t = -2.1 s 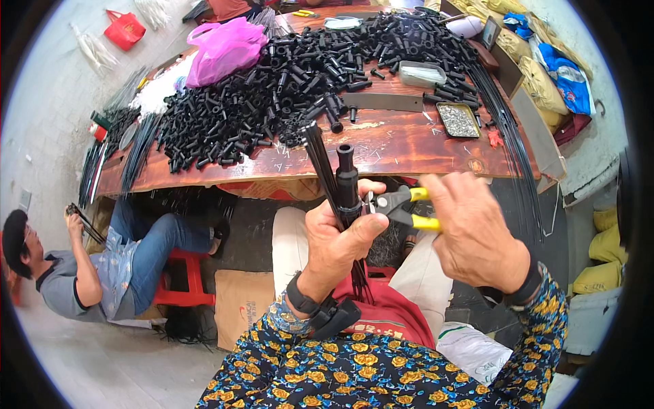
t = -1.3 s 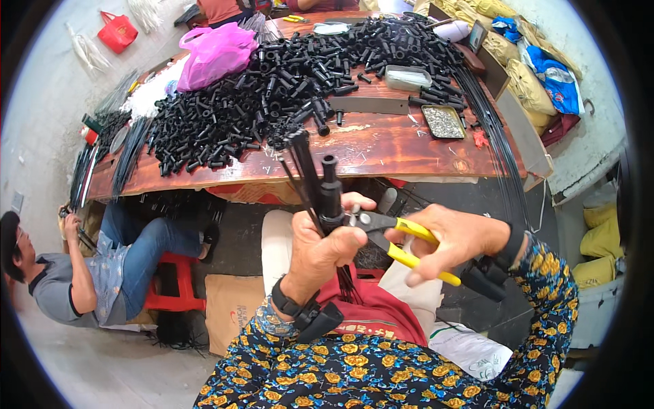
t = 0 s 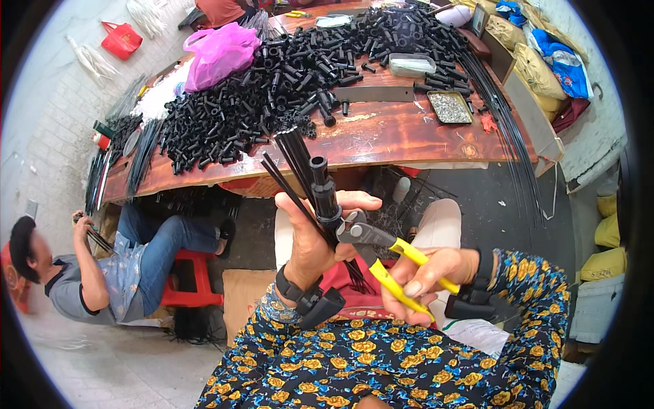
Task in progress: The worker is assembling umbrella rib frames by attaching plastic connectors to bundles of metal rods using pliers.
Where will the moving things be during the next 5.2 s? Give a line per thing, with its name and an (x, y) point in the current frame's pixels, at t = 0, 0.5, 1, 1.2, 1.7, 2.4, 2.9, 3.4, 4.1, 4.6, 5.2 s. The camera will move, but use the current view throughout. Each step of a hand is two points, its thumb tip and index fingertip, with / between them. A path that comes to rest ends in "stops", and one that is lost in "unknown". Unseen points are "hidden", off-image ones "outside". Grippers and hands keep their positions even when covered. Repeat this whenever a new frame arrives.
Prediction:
black umbrella rib bundle: (326, 217) (320, 206) (325, 188) (318, 191) (322, 186) (330, 186) (328, 185) (326, 203) (325, 201) (328, 203) (324, 199)
yellow-handled pliers: (389, 260) (387, 300) (465, 120) (455, 105) (434, 100) (435, 102) (437, 94) (405, 150) (408, 154) (383, 148) (359, 150)
left hand: (267, 201)/(377, 199) (271, 180)/(358, 177) (281, 159)/(352, 151) (279, 163)/(347, 155) (285, 161)/(349, 158) (295, 162)/(361, 165) (295, 166)/(342, 143) (356, 187)/(344, 154) (356, 192)/(347, 158) (284, 182)/(343, 152) (279, 175)/(340, 164)
right hand: (414, 293)/(397, 320) (416, 338)/(390, 361) (464, 148)/(459, 144) (460, 126)/(459, 122) (443, 110)/(449, 107) (446, 108)/(448, 107) (422, 117)/(417, 111) (373, 179)/(364, 164) (367, 193)/(365, 174) (354, 182)/(352, 160) (341, 177)/(339, 161)

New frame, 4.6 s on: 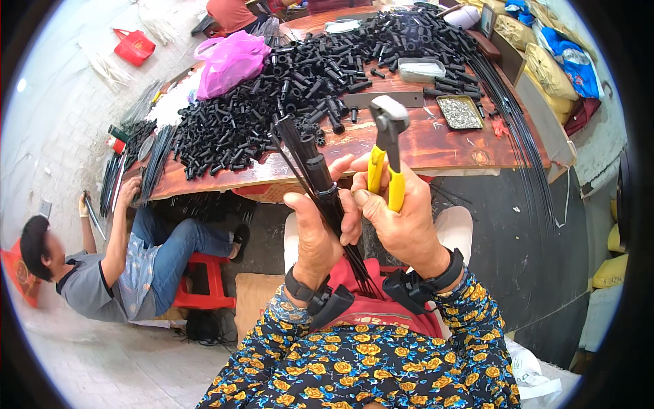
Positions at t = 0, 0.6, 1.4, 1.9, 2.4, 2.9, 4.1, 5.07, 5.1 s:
black umbrella rib bundle: (332, 212) (328, 208) (331, 209) (322, 210) (318, 210) (320, 211) (323, 207) (318, 209) (318, 209)
yellow-handled pliers: (386, 156) (359, 159) (366, 159) (387, 156) (375, 198) (375, 191) (378, 191) (382, 189) (383, 188)
left hand: (287, 191)/(348, 161) (284, 184)/(345, 173) (287, 183)/(350, 167) (272, 183)/(344, 158) (275, 182)/(348, 173) (274, 181)/(345, 167) (280, 179)/(347, 169) (275, 182)/(343, 162) (274, 183)/(343, 161)
right hand: (357, 191)/(355, 169) (344, 187)/(341, 171) (346, 195)/(344, 172) (358, 187)/(363, 180) (397, 205)/(402, 192) (410, 201)/(390, 152) (413, 202)/(398, 149) (406, 192)/(406, 171) (408, 193)/(409, 173)

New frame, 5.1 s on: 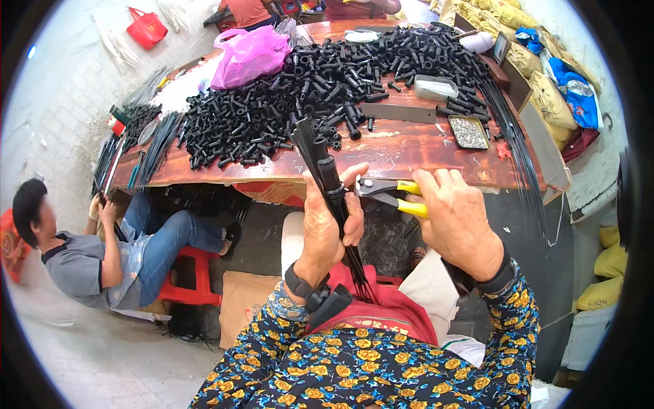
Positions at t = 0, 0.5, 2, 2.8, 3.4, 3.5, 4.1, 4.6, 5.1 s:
black umbrella rib bundle: (337, 210) (345, 215) (277, 210) (206, 229) (375, 252) (399, 249) (377, 211) (390, 195) (392, 190)
yellow-handled pliers: (402, 195) (399, 189) (438, 162) stops
left hand: (300, 179)/(362, 166) (306, 175)/(370, 174) (231, 134)/(251, 109) (126, 143)/(147, 123) (297, 185)/(318, 180) (321, 206)/(361, 202) (406, 171)/(377, 124) (406, 159)/(396, 131) (412, 158)/(378, 118)
right hand: (422, 202)/(425, 184) (435, 187)/(437, 178) outside (366, 310)/(361, 301) (369, 276)/(377, 226) (394, 259)/(391, 237) (364, 269)/(366, 258) (396, 134)/(395, 129) (401, 123)/(386, 100)

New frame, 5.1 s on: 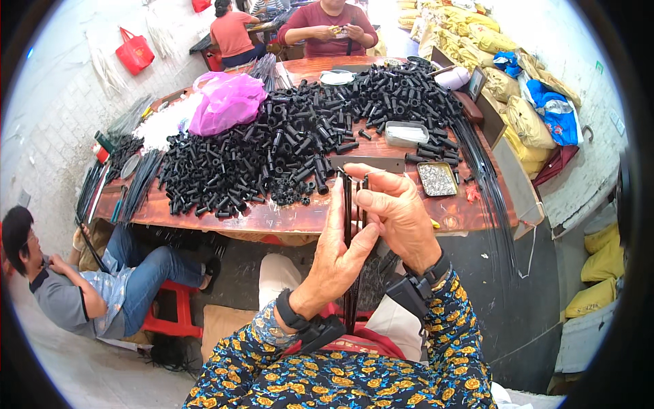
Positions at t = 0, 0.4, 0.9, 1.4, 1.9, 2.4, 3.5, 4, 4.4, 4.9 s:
black umbrella rib bundle: (352, 256) (358, 254) (384, 263) (401, 284) (398, 275) (388, 267) (383, 286) (398, 313) (402, 281) (385, 263)
left hand: (371, 225)/(343, 182) (378, 237)/(354, 187) (340, 245)/(347, 226) (341, 271)/(352, 265) (353, 296)/(360, 287) (363, 294)/(362, 291) (348, 281)/(351, 249) (344, 293)/(352, 282) (354, 292)/(353, 289) (359, 291)/(359, 289)
right hand: (359, 197)/(348, 170) (376, 185)/(361, 165) (434, 170)/(391, 167) (473, 202)/(443, 198) (450, 210)/(422, 198) (428, 199)/(397, 188) (472, 232)/(432, 197) (520, 269)/(502, 274) (471, 219)/(434, 213) (421, 200)/(391, 188)

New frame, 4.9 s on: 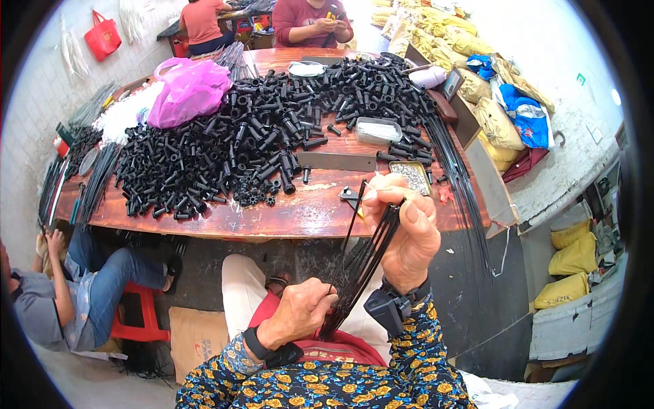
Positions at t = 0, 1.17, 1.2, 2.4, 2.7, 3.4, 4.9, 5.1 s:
black umbrella rib bundle: (363, 271) (326, 276) (328, 278) (323, 287) (313, 289) (305, 282) (308, 261) (305, 257)
left hand: (332, 296)/(332, 295) (322, 181)/(333, 177) (320, 179)/(332, 178) (300, 199)/(328, 193) (287, 193)/(317, 185) (276, 197)/(289, 189) (282, 180)/(297, 172) (283, 176)/(296, 166)
right hand: (410, 209)/(375, 194) (321, 209)/(318, 170) (319, 209)/(318, 170) (341, 198)/(340, 194) (316, 226)/(317, 218) (291, 224)/(295, 210) (301, 188)/(295, 191) (297, 187)/(290, 189)

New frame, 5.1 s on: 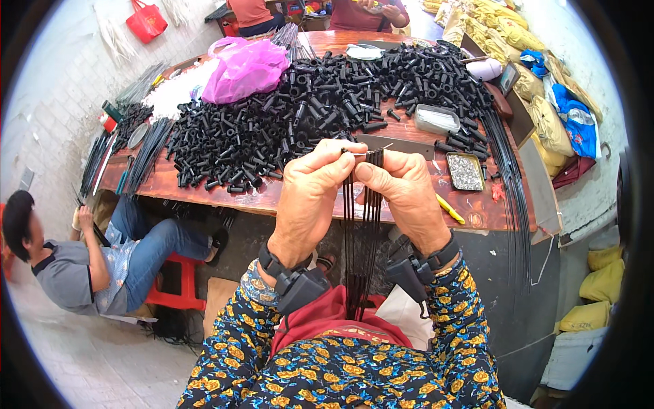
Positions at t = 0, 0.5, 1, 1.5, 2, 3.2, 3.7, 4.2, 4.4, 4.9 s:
black umbrella rib bundle: (361, 238) (370, 226) (380, 228) (388, 243) (373, 266) (370, 259) (366, 258) (369, 260) stops
small black notched plastic ring: hidden (328, 180) (327, 180) (332, 167) (368, 149) (367, 147) (362, 148) (368, 166) (368, 165) (366, 160)
left hand: (346, 155)/(359, 146) (292, 173)/(296, 163) (329, 188)/(326, 177) (327, 170)/(329, 167) (356, 132)/(377, 130) (367, 129)/(356, 133) (362, 137)/(361, 138) (356, 141)/(369, 150) (356, 150)/(370, 153) (364, 168)/(370, 144)
right hand: (359, 168)/(352, 168) (376, 152)/(364, 158) (393, 151)/(379, 154) (400, 168)/(390, 175) (372, 190)/(364, 190) (359, 179)/(357, 187) (352, 181)/(357, 183) (354, 193)/(362, 195) (350, 195)/(365, 199) (380, 178)/(364, 188)

